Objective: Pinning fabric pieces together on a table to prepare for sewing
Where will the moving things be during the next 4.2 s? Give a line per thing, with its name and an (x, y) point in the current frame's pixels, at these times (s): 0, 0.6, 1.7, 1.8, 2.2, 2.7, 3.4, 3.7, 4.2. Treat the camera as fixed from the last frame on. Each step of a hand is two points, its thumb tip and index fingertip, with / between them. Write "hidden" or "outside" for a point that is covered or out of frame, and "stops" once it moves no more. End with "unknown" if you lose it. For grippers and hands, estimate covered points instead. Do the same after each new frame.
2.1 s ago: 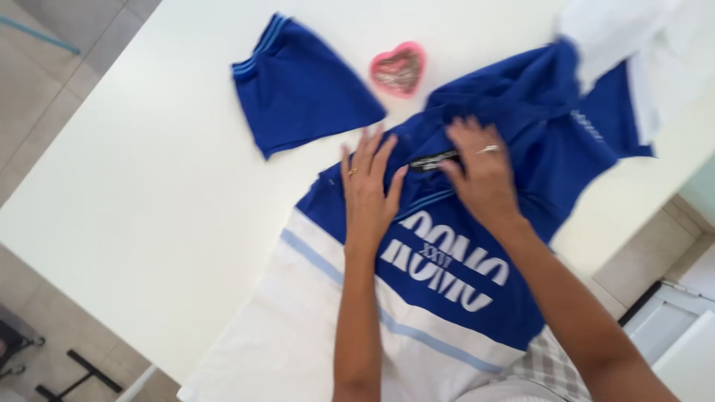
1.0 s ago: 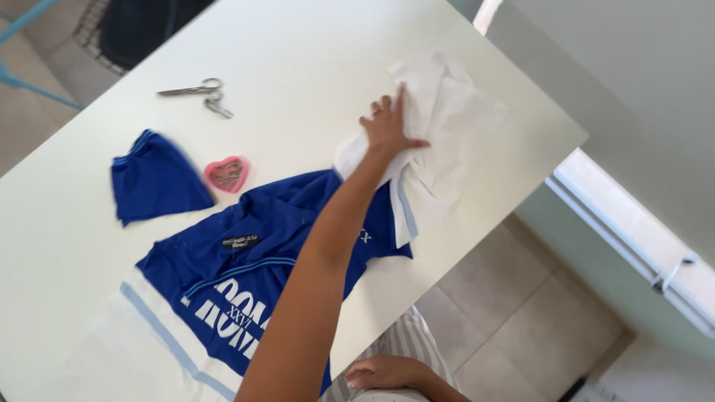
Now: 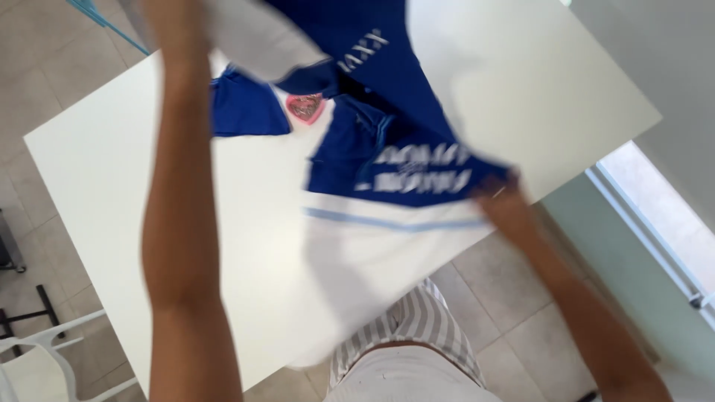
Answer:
blue and white shirt body: (369, 123) (350, 242) (347, 223) (343, 217) (351, 221) (345, 212) stops
blue sleeve piece with striped cuff: (244, 108) (244, 108) (244, 108) (244, 108) (244, 108) (238, 103) (213, 155) (264, 155) (340, 212)
left hand: (155, 4)/outside (106, 326)/(81, 325) (305, 292)/(290, 268) (290, 285)/(283, 269) (248, 223)/(231, 211) (221, 144)/(229, 123) (199, 117)/(205, 125) (266, 170)/(273, 163) (277, 249)/(264, 235)
right hand: (474, 203)/(471, 195) (450, 170)/(455, 146) (511, 102)/(520, 76) (504, 75)/(523, 41) (437, 130)/(414, 123) (348, 94)/(341, 80) (247, 126)/(249, 121) (272, 205)/(268, 163) (385, 164)/(387, 163)

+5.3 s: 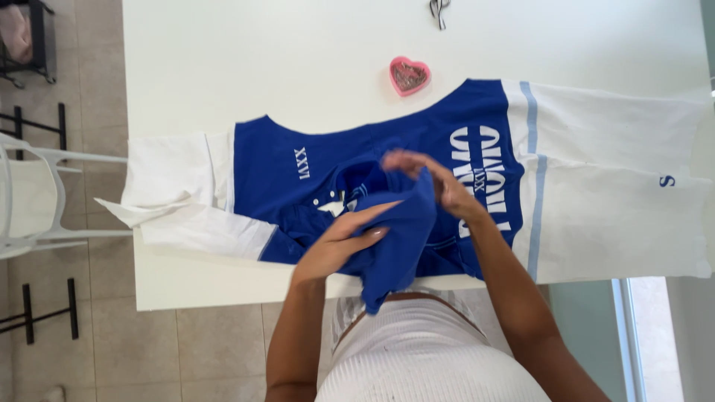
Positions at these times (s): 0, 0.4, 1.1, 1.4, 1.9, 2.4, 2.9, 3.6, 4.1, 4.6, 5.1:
blue and white shirt body: (408, 184) (408, 184) (408, 184) (408, 184) (408, 184) (408, 184) (408, 184) (372, 187) (370, 184) (371, 184) (383, 182)
blue sleeve piece with striped cuff: (397, 234) (372, 220) (386, 191) (380, 189) (361, 160) (357, 163) (355, 159) (355, 141) (352, 134) (353, 133) (361, 129)
left hand: (382, 231)/(398, 205) (311, 230)/(316, 188) (326, 186)/(330, 173) (337, 185)/(330, 173) (323, 166)/(324, 156) (362, 142)/(359, 124) (372, 135)/(360, 124) (363, 115)/(371, 115) (361, 110)/(370, 113) (368, 111)/(371, 112) (372, 111)/(373, 115)
right hand: (450, 210)/(402, 153) (422, 198)/(426, 191) (419, 154)/(417, 141) (414, 164)/(419, 154) (401, 135)/(402, 133) (369, 141)/(376, 131) (360, 119)/(357, 127) (371, 122)/(374, 118) (369, 118)/(374, 113) (372, 118)/(377, 114) (404, 77)/(405, 75)

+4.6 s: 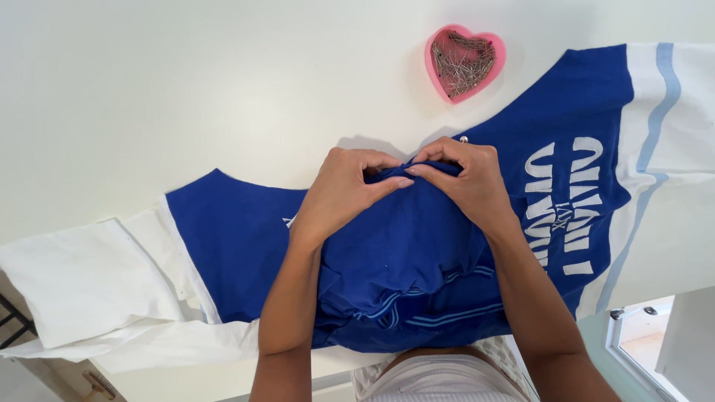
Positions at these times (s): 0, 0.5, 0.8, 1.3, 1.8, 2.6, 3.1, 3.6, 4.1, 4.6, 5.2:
blue and white shirt body: (408, 246) (425, 244) (418, 247) (420, 242) (418, 225) (419, 187) (420, 189) (434, 222) (423, 252) stops
blue sleeve piece with striped cuff: (397, 246) (408, 237) (407, 240) (404, 250) (404, 240) (405, 204) (406, 206) (418, 236) (407, 252) stops
left hand: (411, 180)/(409, 167) (413, 169)/(410, 167) (413, 170)/(409, 173) (412, 174)/(410, 163) (408, 171)/(405, 160) (409, 159)/(405, 146) (410, 161)/(405, 148) (409, 162)/(404, 155) (418, 163)/(416, 159) (417, 169)/(418, 161) (414, 160)/(413, 154)
right hand: (409, 170)/(417, 163) (467, 90)/(473, 90) (462, 73)/(464, 57) (464, 71)/(474, 60) (465, 70)/(471, 60) (477, 63)/(483, 43) (479, 62)/(481, 57) (465, 135)/(471, 124) (410, 181)/(433, 173) (410, 183)/(430, 176) (411, 184)/(434, 183)

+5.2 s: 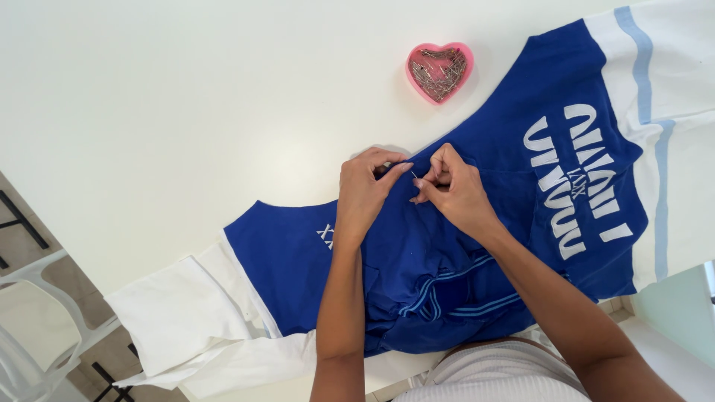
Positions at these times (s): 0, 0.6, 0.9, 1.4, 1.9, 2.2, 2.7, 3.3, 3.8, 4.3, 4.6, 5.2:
blue and white shirt body: (447, 248) (447, 248) (447, 248) (448, 248) (450, 249) (460, 250) (474, 241) (468, 237) (469, 241) (462, 240) (463, 236) (464, 245)
blue sleeve piece with striped cuff: (425, 243) (425, 244) (425, 244) (426, 244) (428, 243) (439, 229) (459, 203) (451, 200) stops
left hand: (411, 161)/(410, 157) (412, 163)/(411, 158) (414, 170)/(416, 165) (412, 166)/(409, 157) (413, 169)/(405, 160) (425, 166)/(418, 153) (426, 166)/(414, 168) (429, 163)/(415, 167) (424, 162)/(423, 158) (434, 157)/(425, 149) (431, 153)/(429, 147) (430, 152)/(429, 149)
right hand: (416, 184)/(434, 178) (417, 182)/(434, 177) (415, 178)/(431, 178) (415, 181)/(434, 182) (423, 179)/(448, 183) (469, 184)/(490, 158) (485, 151)/(498, 129) (447, 169)/(453, 154) (440, 157)/(433, 135) (438, 156)/(436, 148) (435, 151)/(435, 144) (430, 71)/(428, 63)

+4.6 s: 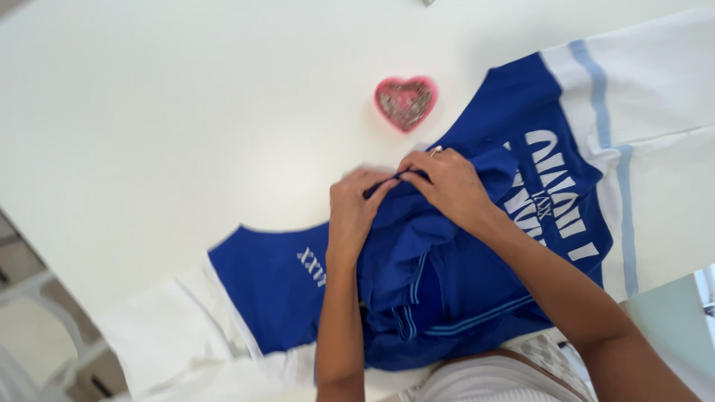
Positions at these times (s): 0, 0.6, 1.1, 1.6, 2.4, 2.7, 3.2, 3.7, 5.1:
metal sewing pin: hidden hidden hidden hidden hidden (377, 134) (399, 187) (392, 186) hidden
left hand: (397, 181)/(396, 175) (395, 180)/(395, 177) (392, 180)/(392, 176) (391, 180)/(392, 176) (391, 181)/(392, 177) (391, 182)/(389, 179) (389, 178)/(390, 175) (388, 177)/(388, 176) (384, 183)/(381, 178)
right hand: (403, 177)/(403, 171) (396, 102)/(393, 95) (371, 86)/(370, 83) (366, 105)/(369, 93) (376, 99)/(367, 84) (386, 136)/(385, 126) (406, 185)/(407, 182) (399, 198)/(402, 199) (412, 184)/(420, 170)

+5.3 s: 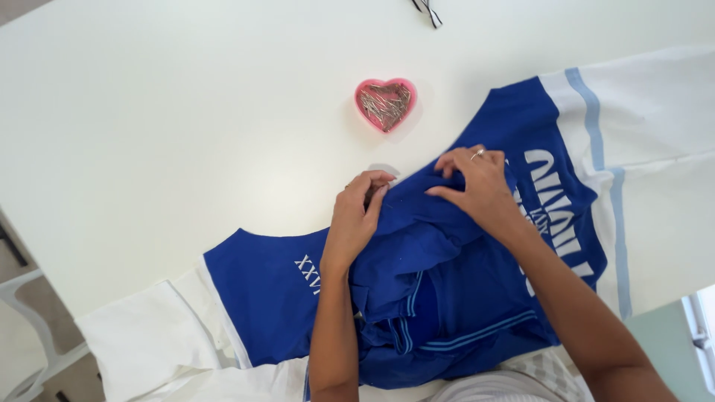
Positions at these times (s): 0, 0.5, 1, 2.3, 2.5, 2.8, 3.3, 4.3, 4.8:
blue sleeve piece with striped cuff: (419, 226) (430, 221) (433, 219) (425, 224) (425, 223) (427, 223) (430, 223) (434, 221) (432, 233)
metal sewing pin: hidden hidden hidden hidden hidden hidden hidden (498, 113) (420, 191)
left hand: (390, 187)/(395, 177) (419, 182)/(409, 182) (423, 187)/(411, 175) (424, 174)/(421, 169) stops
right hand: (429, 190)/(439, 169) (430, 181)/(431, 168) (430, 177)/(432, 169) (382, 109)/(383, 100) (381, 109)/(382, 100) (383, 108)/(386, 103) (387, 104)/(380, 90) (499, 121)/(504, 123) (425, 196)/(429, 197)

